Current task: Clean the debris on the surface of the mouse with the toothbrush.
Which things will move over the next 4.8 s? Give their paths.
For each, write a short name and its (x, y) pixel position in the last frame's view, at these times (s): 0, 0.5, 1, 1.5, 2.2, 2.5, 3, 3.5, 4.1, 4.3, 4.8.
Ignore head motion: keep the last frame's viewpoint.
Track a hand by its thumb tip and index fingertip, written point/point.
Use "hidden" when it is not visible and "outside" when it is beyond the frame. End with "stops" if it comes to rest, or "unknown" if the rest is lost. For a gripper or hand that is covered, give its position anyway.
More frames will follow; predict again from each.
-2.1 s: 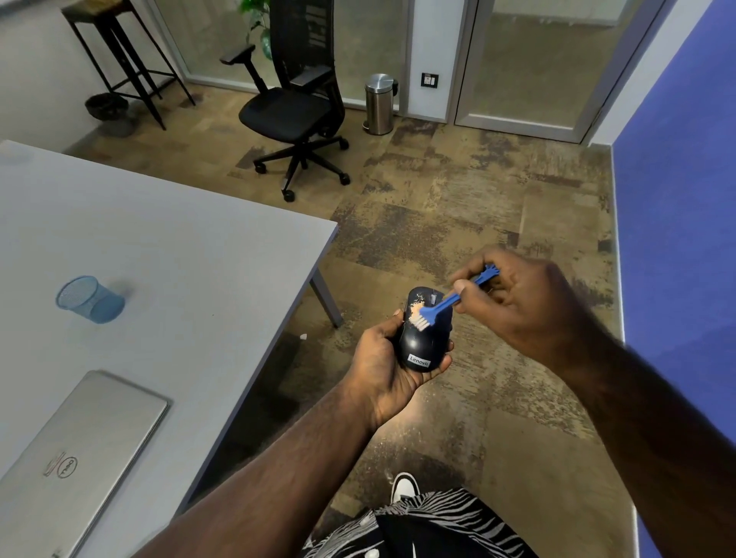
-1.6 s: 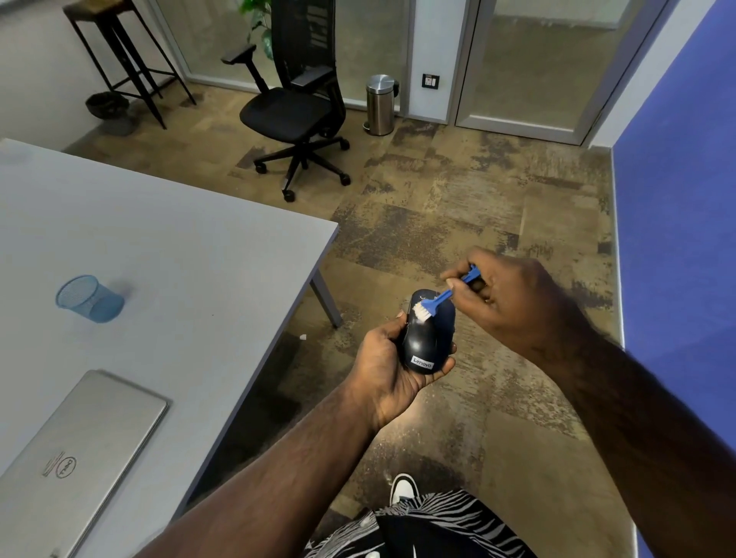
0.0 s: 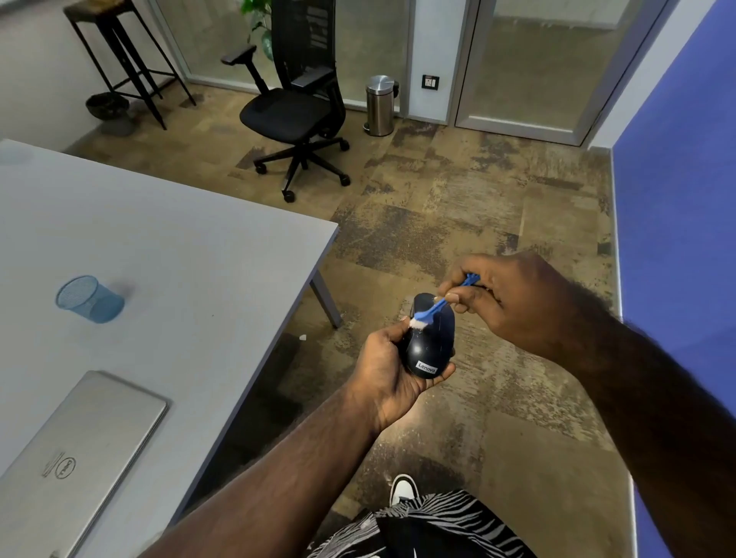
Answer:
black computer mouse: (429, 337) (426, 330) (422, 326) (417, 321) (424, 327) stops
blue toothbrush: (444, 301) (444, 321) (477, 301) (455, 327) (451, 295) (458, 278) (461, 278) (460, 275) (461, 274) (463, 280) (465, 271)
left hand: (411, 324)/(439, 325) (405, 317)/(436, 318) (399, 311)/(434, 315) (395, 310)/(429, 311) (401, 312)/(433, 315) (404, 313)/(431, 312) (404, 313)/(431, 313) (404, 312)/(431, 314) stops
right hand: (449, 290)/(441, 291) (454, 320)/(443, 317) (490, 294)/(476, 287) (465, 315)/(456, 311) (460, 278)/(455, 276) (468, 262)/(462, 262) (469, 262)/(464, 263) (466, 258)/(464, 262) (464, 254)/(463, 256) (464, 256)/(464, 259) (471, 256)/(467, 256)

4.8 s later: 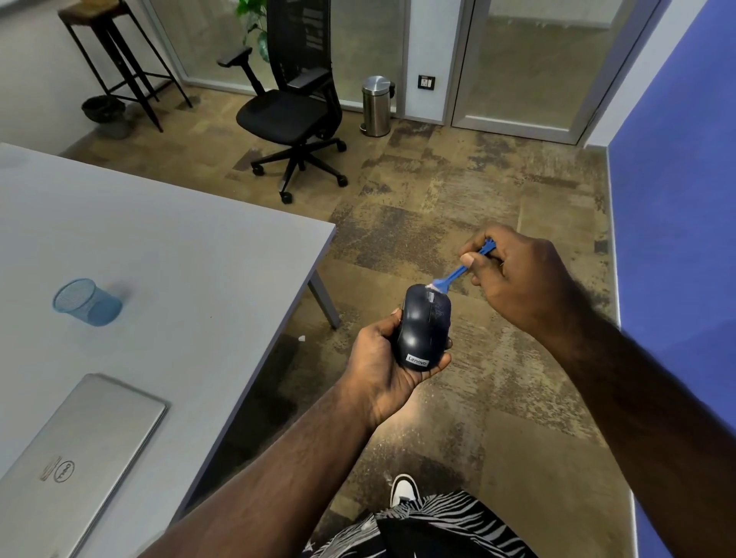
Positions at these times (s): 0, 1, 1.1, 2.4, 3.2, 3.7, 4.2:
black computer mouse: (423, 328) (413, 325) (412, 324) (406, 315) (403, 314) (405, 315) (410, 323)
blue toothbrush: (461, 269) (457, 301) (467, 284) (471, 288) (460, 283) (459, 281) (450, 275)
left hand: (403, 315)/(433, 316) (391, 314)/(431, 316) (390, 313)/(433, 316) (388, 303)/(430, 306) (389, 303)/(427, 304) (386, 303)/(430, 303) (389, 310)/(425, 314)
right hand: (467, 255)/(462, 255) (469, 281)/(464, 280) (478, 269)/(474, 267) (485, 277)/(479, 273) (475, 268)/(470, 266) (470, 262)/(465, 257) (457, 258)/(454, 257)

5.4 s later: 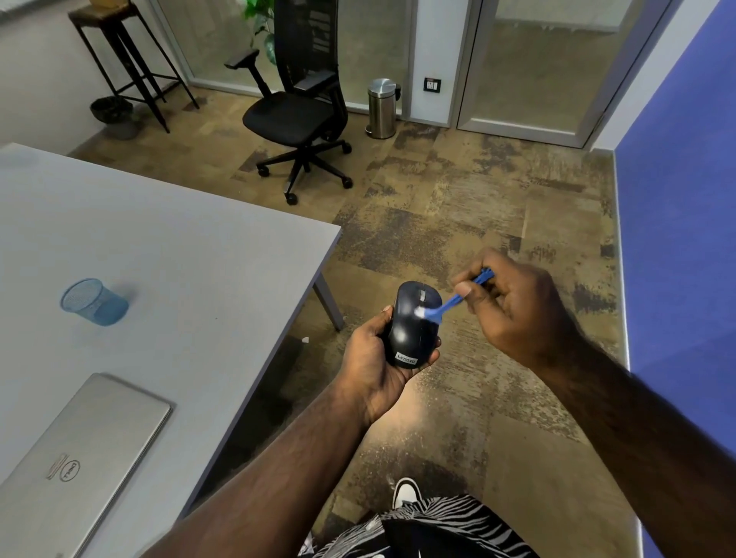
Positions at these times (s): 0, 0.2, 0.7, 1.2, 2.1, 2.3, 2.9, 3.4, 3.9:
blue toothbrush: (454, 299) (464, 288) (457, 314) (461, 296) (441, 327) (446, 306) (430, 328) (430, 321) (446, 306)
left hand: (391, 311)/(424, 314) (390, 312)/(426, 316) (388, 306)/(422, 304) (393, 303)/(428, 307) (410, 306)/(432, 304) (411, 306)/(435, 307) (413, 305)/(432, 302) (406, 302)/(427, 299) (396, 297)/(420, 297)
right hand: (462, 279)/(457, 278) (476, 272)/(469, 271) (469, 297)/(463, 293) (474, 286)/(468, 282) (449, 308)/(442, 301) (458, 293)/(451, 288) (438, 309)/(434, 303) (440, 309)/(436, 302) (455, 295)/(448, 289)

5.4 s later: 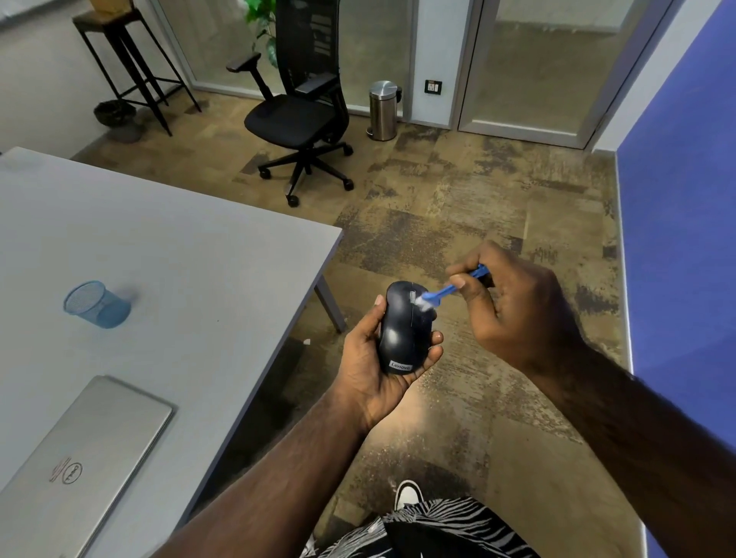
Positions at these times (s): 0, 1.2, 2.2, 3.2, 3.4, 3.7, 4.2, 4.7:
black computer mouse: (406, 328) (402, 323) (419, 326) (420, 334) (417, 332) (408, 329) (405, 326) (382, 316)
blue toothbrush: (450, 288) (458, 289) (464, 276) (434, 289) (450, 276) (458, 298) (458, 291) (434, 332)
left hand: (389, 297)/(431, 307) (382, 296)/(426, 303) (401, 296)/(438, 306) (406, 301)/(435, 308) (405, 301)/(433, 308) (392, 299)/(429, 307) (388, 298)/(427, 305) (359, 293)/(394, 295)
right hand: (459, 273)/(455, 268) (470, 273)/(467, 271) (483, 269)/(480, 264) (447, 279)/(441, 274) (466, 265)/(460, 260) (473, 288)/(467, 284) (472, 283)/(465, 278) (440, 320)/(433, 318)

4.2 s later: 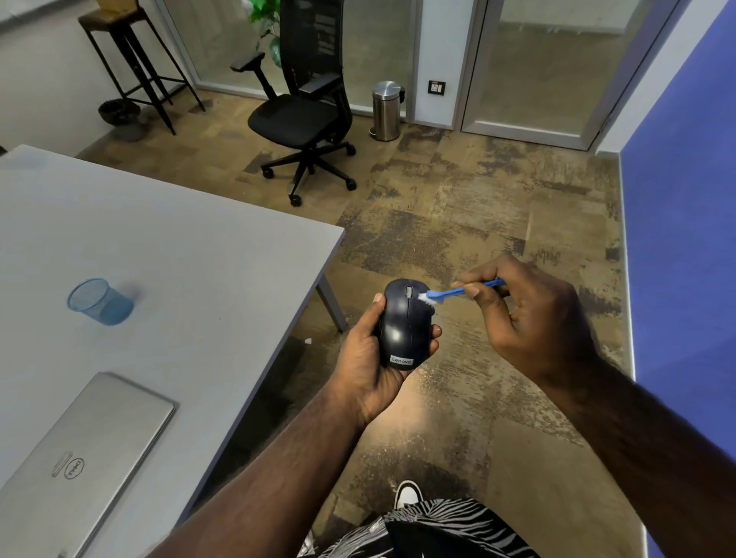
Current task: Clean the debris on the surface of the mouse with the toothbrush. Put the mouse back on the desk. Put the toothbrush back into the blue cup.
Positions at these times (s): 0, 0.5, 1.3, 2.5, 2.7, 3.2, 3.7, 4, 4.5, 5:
black computer mouse: (406, 324) (384, 314) (262, 344) (189, 318) (194, 316) (200, 318) stops
blue toothbrush: (460, 290) (436, 331) (307, 284) (199, 297) (204, 297) (209, 301) (189, 289) (120, 278) (83, 289) (73, 306)
left hand: (390, 297)/(429, 305) (361, 291)/(396, 294) (253, 339)/(264, 328) (182, 317)/(186, 322) (189, 316)/(191, 321) (194, 316)/(196, 324) (145, 352)/(144, 345) (89, 390)/(82, 386) (81, 411)/(74, 409) (68, 412)/(68, 413)
right hand: (474, 282)/(467, 277) (441, 319)/(434, 316) (317, 307)/(308, 300) (204, 304)/(206, 307) (209, 302)/(212, 307) (213, 306)/(216, 310) (196, 291)/(195, 289) (125, 276)/(126, 274) (83, 280)/(89, 283) (77, 294)/(78, 284)

